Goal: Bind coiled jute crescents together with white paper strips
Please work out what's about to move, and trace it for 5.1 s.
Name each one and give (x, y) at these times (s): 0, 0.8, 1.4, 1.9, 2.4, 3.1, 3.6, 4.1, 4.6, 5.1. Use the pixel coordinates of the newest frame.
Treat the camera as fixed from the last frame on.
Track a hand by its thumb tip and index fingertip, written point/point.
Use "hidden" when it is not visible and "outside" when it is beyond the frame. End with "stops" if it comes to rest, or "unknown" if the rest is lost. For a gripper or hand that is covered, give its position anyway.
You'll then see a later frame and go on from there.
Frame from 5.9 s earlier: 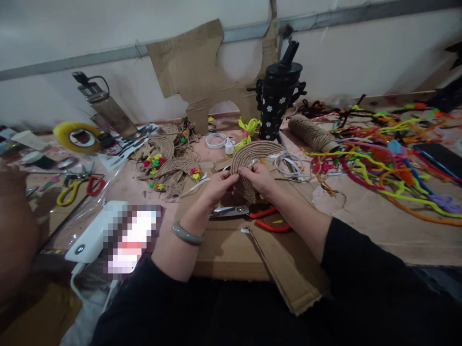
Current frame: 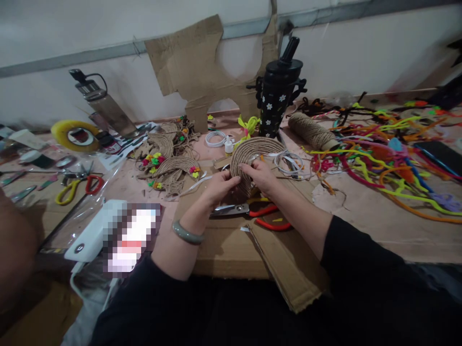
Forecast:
coiled jute crescent: (241, 153) (240, 150) (238, 145) (236, 141) (236, 138) (239, 138) (241, 140) (241, 138) (240, 138) (211, 164)
left hand: (244, 179)/(241, 181) (242, 176)/(239, 178) (243, 178)/(240, 183) (242, 178)/(240, 181) (242, 181)/(240, 184) (242, 171)/(241, 177) (248, 174)/(245, 179) (248, 176)/(244, 181) (243, 172)/(239, 176) (217, 157)/(214, 156)
right hand: (239, 166)/(237, 168) (238, 167)/(242, 170) (238, 168)/(243, 172) (237, 169)/(239, 173) (238, 170)/(239, 173) (239, 167)/(241, 171) (240, 166)/(243, 170) (239, 167)/(243, 171) (240, 168)/(241, 172) (232, 183)/(232, 188)

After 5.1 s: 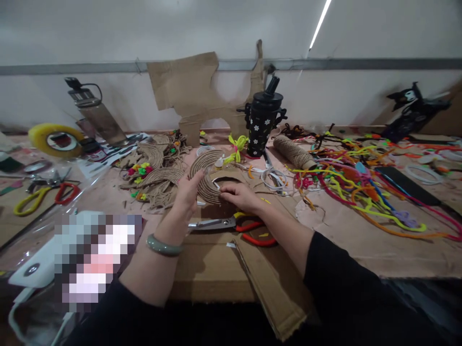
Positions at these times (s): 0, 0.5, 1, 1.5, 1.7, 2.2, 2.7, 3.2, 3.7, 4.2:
coiled jute crescent: (200, 176) (201, 182) (208, 187) (210, 188) (210, 188) (208, 187) (210, 190) (210, 190) (210, 190) (207, 185)
thin white tape roll: (274, 180) (272, 179) (271, 178) (271, 170) (267, 155) (312, 137) (255, 167) (254, 170) stops
jute twine strand: hidden hidden hidden hidden hidden hidden hidden (265, 185) (272, 163) (243, 171)
left hand: (207, 170)/(204, 169) (204, 171)/(201, 170) (209, 176)/(203, 171) (212, 179)/(212, 174) (212, 178)/(211, 174) (211, 177)/(211, 173) (212, 177)/(212, 174) (212, 177)/(211, 174) (211, 176)/(211, 173) (206, 175)/(195, 161)
right hand: (220, 196)/(220, 201) (256, 164)/(253, 167) (270, 183)/(272, 187) (273, 165)/(270, 167) (273, 155)/(272, 157) (324, 141)/(316, 140) (260, 174)/(256, 175) (266, 183)/(270, 188) (286, 147)/(285, 146) (247, 165)/(248, 170)

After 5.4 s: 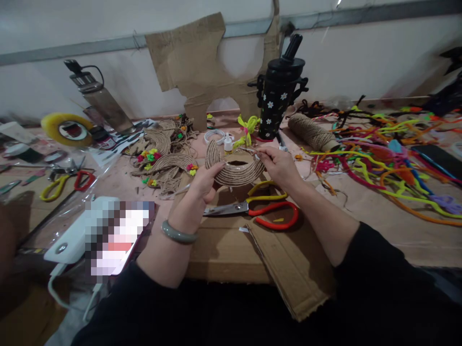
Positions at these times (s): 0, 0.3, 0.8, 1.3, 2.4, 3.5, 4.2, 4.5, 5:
jute twine strand: (254, 150) (267, 141) (241, 162) (240, 165) (239, 166) stops
left hand: (226, 162)/(225, 162) (225, 161)/(224, 157) (230, 162)/(228, 161) (235, 164)/(231, 161) stops
right hand: (259, 154)/(252, 154) (272, 144)/(263, 139) (247, 166)/(238, 164) (244, 168)/(237, 168) (243, 170)/(241, 173) (242, 173)/(239, 173) (241, 173)/(239, 175) (242, 174)/(240, 176) (241, 174)/(240, 170)

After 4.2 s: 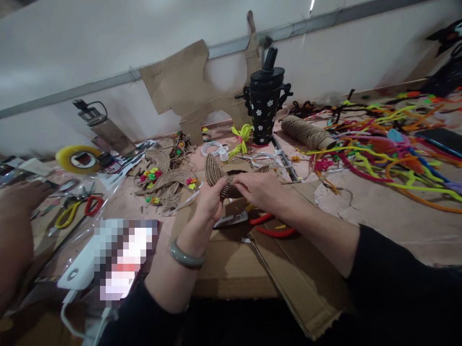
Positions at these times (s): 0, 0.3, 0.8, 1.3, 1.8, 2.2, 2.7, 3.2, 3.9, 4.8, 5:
coiled jute crescent: (228, 187) (228, 188) (227, 187) (218, 182) (225, 186) (227, 187) (228, 188) (230, 190) (230, 191) (229, 187) (229, 183)
left hand: (231, 177)/(227, 176) (231, 178)/(227, 177) (231, 177)/(227, 175) (219, 173)/(213, 167) (226, 175)/(221, 172) (228, 177)/(223, 173) (229, 178)/(226, 175) (234, 181)/(231, 178) (233, 181)/(231, 179) (234, 180)/(232, 178) (238, 183)/(236, 179)
right hand: (236, 183)/(235, 184) (237, 183)/(237, 185) (236, 184)/(236, 180) (244, 174)/(243, 175) (245, 172)/(245, 174) (244, 175)/(245, 178) (243, 177)/(245, 178) (235, 184)/(241, 185) (241, 185)/(241, 188) (243, 183)/(242, 188) (242, 181)/(243, 187)

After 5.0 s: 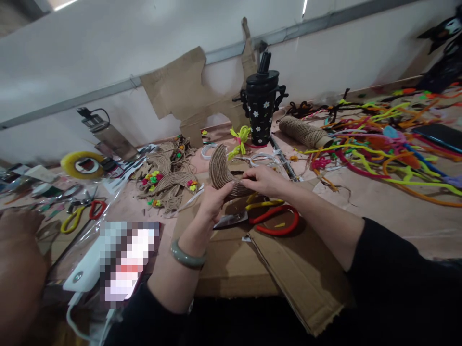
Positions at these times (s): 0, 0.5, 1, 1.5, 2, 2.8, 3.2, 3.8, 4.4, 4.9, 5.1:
coiled jute crescent: (228, 184) (229, 184) (235, 186) (234, 187) (223, 183) (221, 184) (221, 183) (213, 173) stops
left hand: (237, 182)/(235, 179) (240, 187)/(238, 181) (248, 193)/(247, 183) (246, 193)/(245, 184) (232, 183)/(229, 181) (231, 183)/(227, 182) (231, 183)/(228, 181) (231, 180)/(228, 174) (228, 179)/(226, 177) stops
right hand: (241, 181)/(242, 187) (237, 181)/(237, 184) (237, 176)/(246, 182) (237, 179)/(243, 183) (237, 190)/(237, 183) (245, 183)/(242, 187) (243, 186)/(240, 191) (236, 180)/(232, 183) (237, 181)/(238, 187) stops

